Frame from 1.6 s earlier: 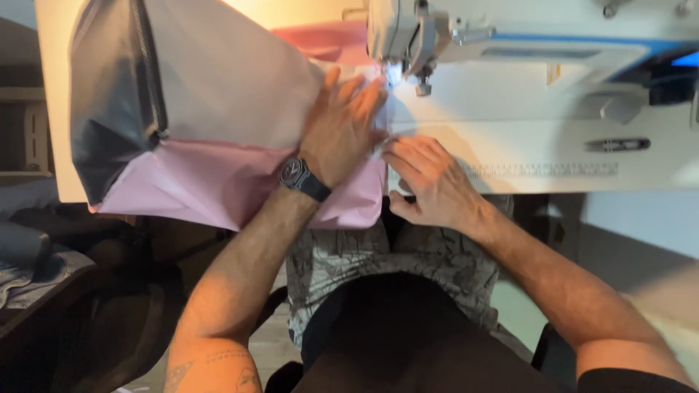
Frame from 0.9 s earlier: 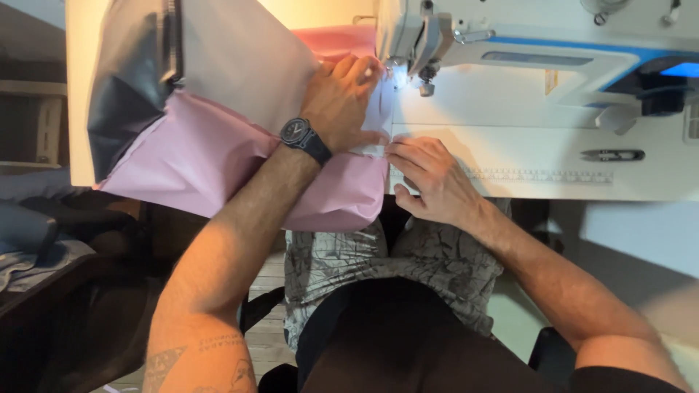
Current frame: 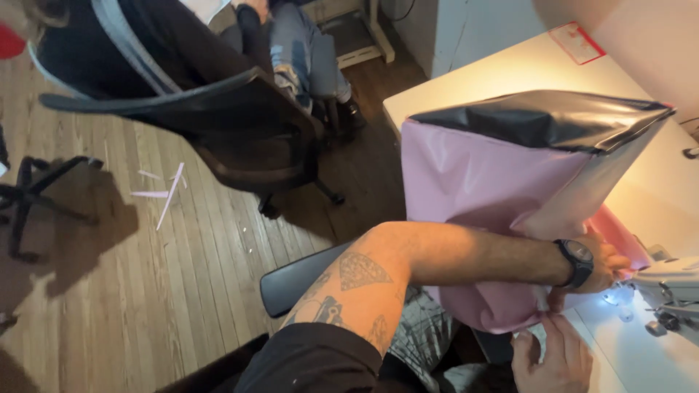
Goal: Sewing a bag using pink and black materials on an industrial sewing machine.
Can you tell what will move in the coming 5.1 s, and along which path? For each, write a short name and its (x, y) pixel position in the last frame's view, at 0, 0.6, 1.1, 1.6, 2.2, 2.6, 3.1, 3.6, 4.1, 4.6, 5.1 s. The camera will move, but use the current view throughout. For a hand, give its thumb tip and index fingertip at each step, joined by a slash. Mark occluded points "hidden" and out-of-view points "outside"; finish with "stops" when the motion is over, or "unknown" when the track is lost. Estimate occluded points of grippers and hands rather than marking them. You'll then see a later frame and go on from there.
pink, white and black bag: (524, 196) (529, 190) (530, 186) (527, 185) (535, 191) (539, 204) (547, 192) (570, 201) (479, 147) (548, 164) (549, 162)
left hand: (547, 304)/(606, 277) (558, 303)/(626, 276) unknown
right hand: (524, 328)/(542, 313) (528, 330)/(552, 318) (543, 331)/(559, 331) (543, 341)/(571, 329) (543, 336)/(564, 323) (545, 343)/(571, 336) (558, 334)/(575, 329) (581, 344)/(599, 337) (524, 289)/(556, 272) (550, 305)/(593, 297) (552, 308)/(599, 295)

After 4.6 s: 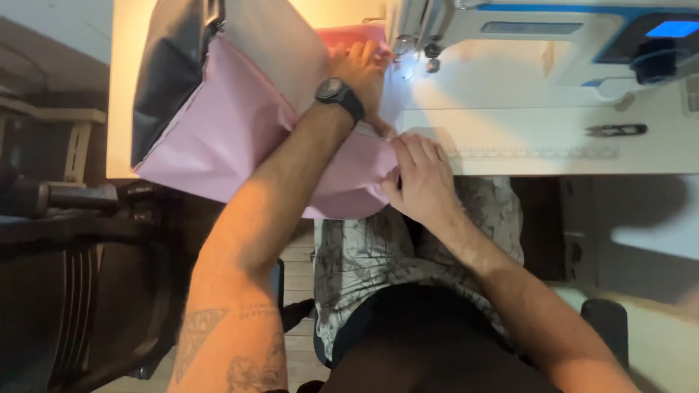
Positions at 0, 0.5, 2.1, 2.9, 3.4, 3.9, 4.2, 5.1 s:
pink, white and black bag: (262, 109) (259, 109) (247, 107) (262, 85) (285, 118) (276, 127) (278, 123) (299, 90)
left hand: (382, 143)/(379, 68) (387, 145)/(377, 60) (381, 118)/(376, 42) (363, 120)/(370, 99) (196, 154)/(173, 126) (174, 170)/(152, 154) (141, 144)/(119, 129) (243, 197)/(196, 161)
right hand: (388, 185)/(394, 147) (390, 184)/(394, 141) (390, 164)/(396, 113) (397, 165)/(402, 138) (374, 214)/(367, 207) (367, 223)/(356, 213) (397, 222)/(386, 190) (389, 223)/(374, 231)

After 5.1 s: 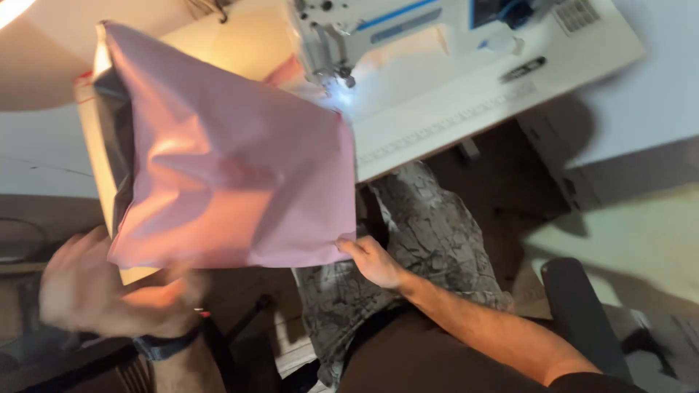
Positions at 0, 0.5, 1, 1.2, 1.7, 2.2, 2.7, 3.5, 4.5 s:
pink, white and black bag: (227, 158) (216, 211) (204, 206) (210, 201) (196, 206) (191, 199) (191, 194) stops
left hand: (177, 236)/(128, 215) (334, 222)/(316, 180) (292, 189)/(288, 186) (309, 167)/(297, 177) (298, 165)/(296, 180) (289, 143)/(283, 137) (304, 169)/(279, 117) (312, 186)/(272, 114) (311, 173)/(288, 125)
right hand: (341, 243)/(333, 257) (341, 220)/(340, 224) (323, 224)/(330, 219) (331, 220)/(338, 219) (317, 179)/(314, 168) (313, 182)/(302, 159) (308, 186)/(303, 151) (309, 185)/(307, 148) (311, 185)/(309, 149)

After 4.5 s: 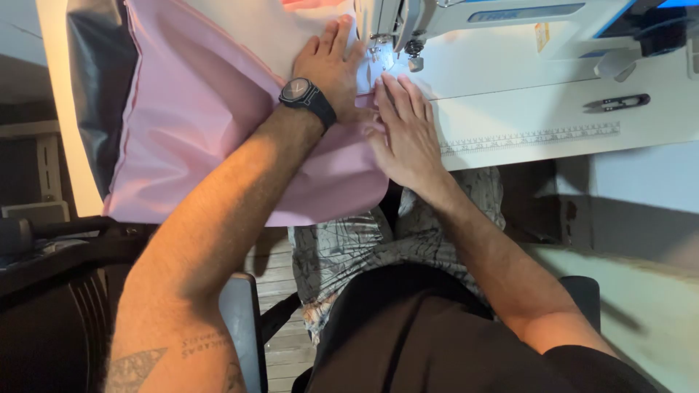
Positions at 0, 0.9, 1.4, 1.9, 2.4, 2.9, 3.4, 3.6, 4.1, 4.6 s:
pink, white and black bag: (218, 98) (223, 88) (226, 89) (222, 84) (228, 76) (233, 72) (235, 88) (232, 83) (245, 104) (256, 56)
left hand: (372, 113)/(360, 39) (363, 83)/(352, 26) (375, 118)/(361, 12) (372, 116)/(361, 8) (370, 112)/(356, 6) (376, 106)/(360, 4) (143, 177)/(91, 160) (94, 201)/(92, 185) (116, 188)/(121, 176) (254, 121)/(259, 100)
right hand: (373, 132)/(383, 84) (372, 130)/(385, 84) (363, 138)/(386, 83) (363, 131)/(386, 79) (367, 122)/(385, 71) (373, 119)/(384, 77) (377, 124)/(373, 95) (371, 125)/(372, 95) (381, 133)/(379, 111) (368, 131)/(368, 123)

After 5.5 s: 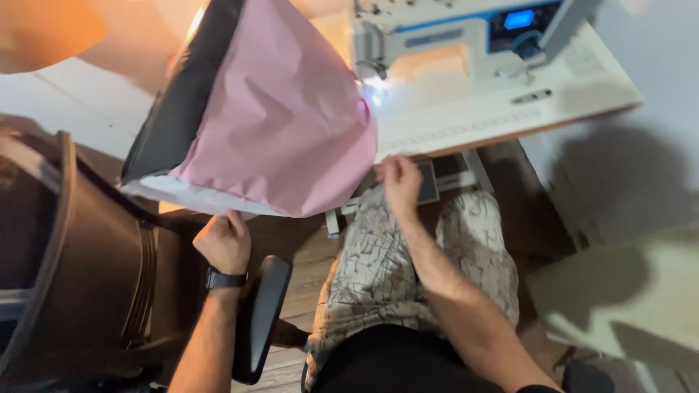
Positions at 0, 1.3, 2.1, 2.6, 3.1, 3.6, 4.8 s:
pink, white and black bag: (262, 115) (274, 149) (273, 148) (275, 158) (270, 155) (263, 150) (262, 148)
left hand: (233, 203)/(234, 225) (379, 127)/(355, 136) (373, 132)/(363, 138) (368, 137)/(367, 107) (363, 140)/(363, 109) stops
right hand: (390, 155)/(385, 156) (382, 192)/(384, 176) (373, 165)/(377, 182) (377, 165)/(380, 177) (364, 160)/(366, 150) (363, 160)/(361, 148) (371, 162)/(366, 138)

